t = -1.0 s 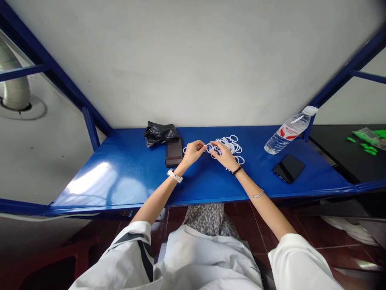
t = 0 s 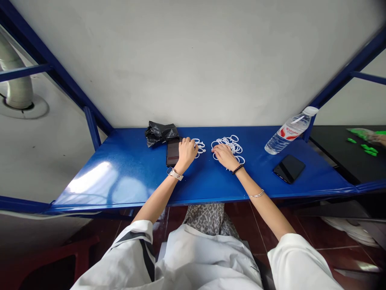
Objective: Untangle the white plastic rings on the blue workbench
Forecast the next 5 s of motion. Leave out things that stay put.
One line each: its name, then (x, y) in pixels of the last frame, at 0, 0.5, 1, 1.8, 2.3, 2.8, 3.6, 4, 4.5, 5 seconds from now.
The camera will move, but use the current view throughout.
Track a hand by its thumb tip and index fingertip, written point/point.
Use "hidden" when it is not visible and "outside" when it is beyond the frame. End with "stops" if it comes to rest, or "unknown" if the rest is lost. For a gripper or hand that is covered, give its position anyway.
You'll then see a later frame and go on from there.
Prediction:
white plastic ring: (215, 145) (215, 146) (213, 146) (212, 150) (212, 150) (213, 150) (214, 150) (213, 149) (200, 146) hidden
left hand: (195, 144)/(195, 146) (204, 149)/(207, 148) (210, 153)/(210, 150) (210, 148)/(210, 151) (211, 147)/(210, 151) (211, 146)/(209, 150) (211, 148)/(209, 150) (211, 148)/(209, 151) (200, 142)/(199, 147) (200, 145)/(199, 147)
right hand: (215, 151)/(210, 154) (216, 150)/(210, 152) (215, 149)/(207, 151) (211, 152)/(207, 144) (209, 151)/(206, 144) (209, 151)/(209, 147) (209, 151)/(211, 148) (209, 150)/(209, 144) (209, 156)/(215, 155) (212, 159)/(215, 161)

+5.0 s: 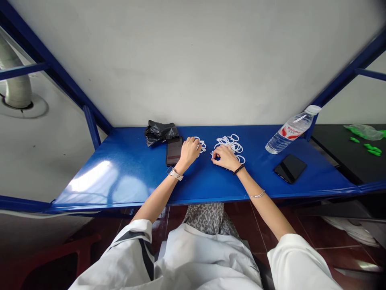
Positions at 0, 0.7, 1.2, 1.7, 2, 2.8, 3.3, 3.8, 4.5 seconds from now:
left hand: (200, 144)/(199, 147) (209, 149)/(209, 148) (208, 147)/(208, 149) (206, 147)/(207, 149) (206, 147)/(207, 149) (211, 146)/(211, 146) (211, 147)/(209, 148) (211, 148)/(208, 151) (212, 150)/(208, 153)
right hand: (212, 158)/(215, 160) (214, 151)/(214, 154) (212, 151)/(209, 144) (210, 152)/(208, 145) (209, 153)/(208, 144) (208, 152)/(208, 144) (208, 152)/(209, 144) (207, 154)/(208, 146) (206, 157)/(210, 150)

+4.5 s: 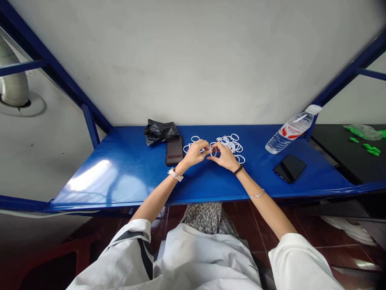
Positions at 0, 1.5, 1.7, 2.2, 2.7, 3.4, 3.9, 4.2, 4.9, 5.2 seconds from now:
white plastic ring: (214, 151) (205, 147) (206, 148) (206, 148) hidden hidden hidden hidden hidden hidden
white plastic ring: hidden (216, 150) (215, 150) (214, 146) (209, 148) stops
left hand: (212, 149)/(208, 153) (202, 146)/(201, 149) (202, 147)/(201, 149) (203, 147)/(202, 149) (213, 154)/(211, 144) (210, 149)/(209, 141) (212, 149)/(208, 141) (213, 150)/(210, 143) (216, 152)/(212, 144) (216, 149)/(210, 145)
right hand: (206, 156)/(210, 149) (216, 151)/(211, 150) (216, 150)/(210, 150) (216, 146)/(208, 144) stops

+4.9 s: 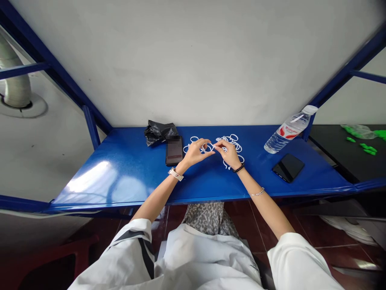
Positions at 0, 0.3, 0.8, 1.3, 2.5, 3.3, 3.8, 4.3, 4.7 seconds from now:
white plastic ring: hidden hidden hidden hidden hidden (220, 145) (217, 142) (211, 146) (208, 148)
left hand: (216, 152)/(211, 144) (215, 149)/(210, 145) (215, 151)/(208, 151) (213, 151)/(207, 153) (211, 151)/(209, 145) (202, 150)/(204, 145) (205, 148)/(205, 145) (210, 147)/(207, 148) (210, 147)/(208, 149)
right hand: (214, 145)/(214, 148) (212, 147)/(213, 148) (211, 149)/(210, 149) (210, 150)/(210, 156) (215, 145)/(212, 148) (218, 146)/(216, 146) (219, 141)/(214, 142) (213, 146)/(209, 146) (212, 147)/(209, 144)

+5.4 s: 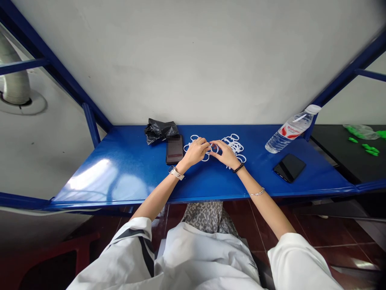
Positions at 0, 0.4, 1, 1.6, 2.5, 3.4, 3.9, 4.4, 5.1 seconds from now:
white plastic ring: (213, 148) (215, 149) (215, 149) (215, 149) (215, 148) (214, 148) (212, 147) (206, 146) (209, 144)
left hand: (210, 147)/(209, 149) (209, 147)/(208, 151) (209, 148)/(209, 152) (209, 148)/(209, 153) (208, 148)/(208, 149) (206, 147)/(204, 150) (206, 147)/(205, 146) (200, 146)/(199, 147) (200, 146)/(199, 146)
right hand: (208, 151)/(208, 144) (208, 152)/(209, 146) (208, 152)/(209, 147) (209, 152)/(209, 148) (209, 150)/(210, 144) (210, 151)/(207, 141) (211, 149)/(210, 141) (219, 147)/(217, 143) (222, 143)/(217, 143)

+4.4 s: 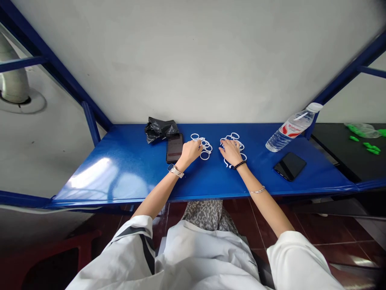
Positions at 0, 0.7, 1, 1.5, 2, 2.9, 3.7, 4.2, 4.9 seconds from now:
white plastic ring: hidden (224, 143) (224, 142) (216, 146) (215, 147) (211, 145) stops
left hand: (200, 145)/(198, 146) (199, 144)/(199, 144) (201, 144)/(200, 144) (214, 151)/(207, 143) (215, 153)/(208, 143) (216, 150)/(210, 142) (217, 148)/(214, 142) stops
right hand: (218, 145)/(217, 142) (222, 142)/(217, 142) (227, 137)/(221, 137) (220, 138)/(217, 140) (217, 141)/(214, 141) stops

